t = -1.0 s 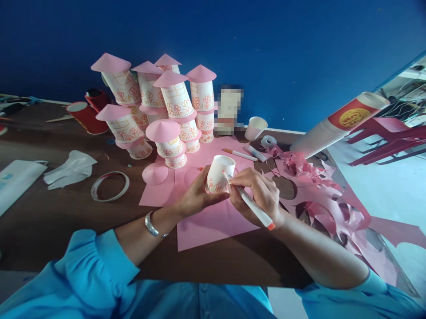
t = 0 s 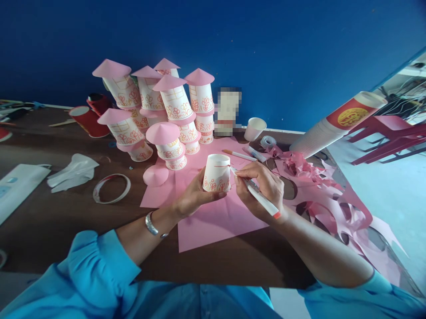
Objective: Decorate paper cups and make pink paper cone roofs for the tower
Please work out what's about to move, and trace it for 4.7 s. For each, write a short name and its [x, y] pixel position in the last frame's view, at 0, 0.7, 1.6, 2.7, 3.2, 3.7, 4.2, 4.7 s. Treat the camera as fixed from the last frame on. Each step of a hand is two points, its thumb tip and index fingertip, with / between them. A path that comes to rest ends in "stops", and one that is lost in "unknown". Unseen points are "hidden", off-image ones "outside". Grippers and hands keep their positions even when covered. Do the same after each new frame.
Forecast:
white marker with red end: [258, 195] [259, 194] [255, 200] [241, 213] [239, 214] [243, 211] [248, 205] [249, 202]
right hand: [240, 175]/[236, 178] [239, 175]/[237, 177] [239, 179]/[235, 186] [225, 190]/[223, 195] [223, 192]/[221, 198] [227, 188]/[225, 192] [232, 183]/[229, 188] [235, 182]/[230, 187]

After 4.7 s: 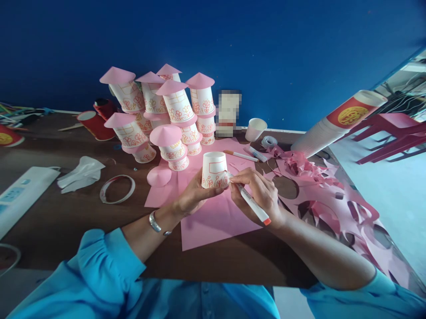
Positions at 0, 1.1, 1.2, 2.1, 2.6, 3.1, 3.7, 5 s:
white marker with red end: [250, 200] [255, 202] [254, 200] [249, 209] [241, 214] [240, 213] [243, 209] [242, 207]
right hand: [236, 181]/[231, 186] [237, 181]/[234, 186] [237, 180]/[235, 185] [232, 188]/[229, 192] [224, 194]/[223, 198] [225, 192]/[223, 196] [229, 188]/[226, 191] [229, 186]/[228, 192]

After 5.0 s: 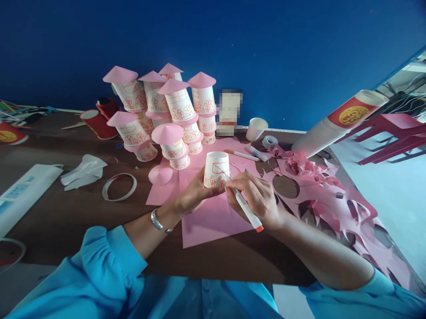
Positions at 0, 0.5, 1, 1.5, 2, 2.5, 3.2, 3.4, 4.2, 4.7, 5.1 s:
white marker with red end: [243, 205] [247, 206] [247, 205] [248, 204] [253, 206] stops

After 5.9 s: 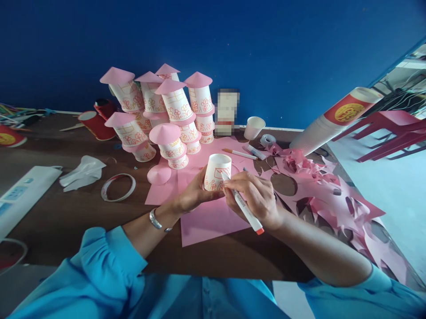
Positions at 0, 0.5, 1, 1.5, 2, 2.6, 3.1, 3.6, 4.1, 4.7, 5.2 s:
left hand: [227, 193]/[224, 175] [226, 193]/[224, 174] [225, 189]/[224, 173] [224, 189]/[225, 172] [224, 189]/[224, 173] [225, 189]/[224, 172] [224, 192]/[222, 168] [228, 191]/[220, 171] [225, 191]/[225, 165] [229, 194]/[220, 172] [226, 191]/[223, 170]
right hand: [227, 185]/[226, 189] [228, 185]/[227, 190] [230, 185]/[227, 189] [230, 185]/[227, 191] [232, 184]/[229, 189] [232, 184]/[229, 189] [221, 193]/[220, 194] [224, 188]/[223, 193] [226, 187]/[224, 191] [223, 189]/[222, 194] [225, 191]/[223, 194]

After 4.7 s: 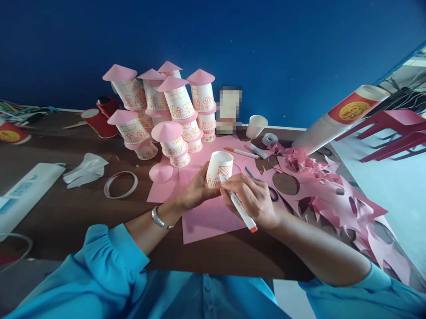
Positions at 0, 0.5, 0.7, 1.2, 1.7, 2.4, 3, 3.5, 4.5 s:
white marker with red end: [239, 206] [242, 208] [244, 207] [245, 206] [247, 202] [244, 203] [240, 204] [246, 201] [239, 206]
right hand: [225, 187]/[224, 192] [227, 189]/[225, 192] [228, 186]/[226, 190] [230, 184]/[227, 187] [232, 180]/[230, 183] [230, 181]/[228, 185] [226, 185]/[224, 190] [232, 180]/[229, 183] [226, 187]/[222, 191]

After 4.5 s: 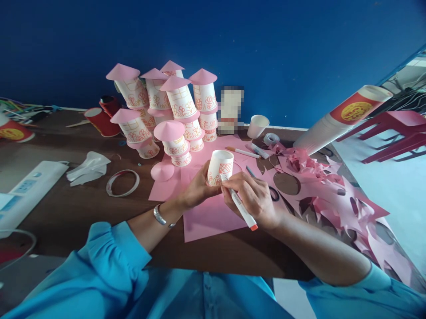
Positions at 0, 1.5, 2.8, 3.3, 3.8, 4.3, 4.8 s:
white marker with red end: [240, 205] [240, 203] [244, 202] [248, 202] [252, 195] [250, 198] [246, 204]
right hand: [227, 186]/[223, 190] [228, 184]/[225, 190] [231, 181]/[229, 186] [234, 181]/[231, 186] [238, 175]/[233, 179] [236, 177]/[233, 182] [233, 182]/[230, 188]

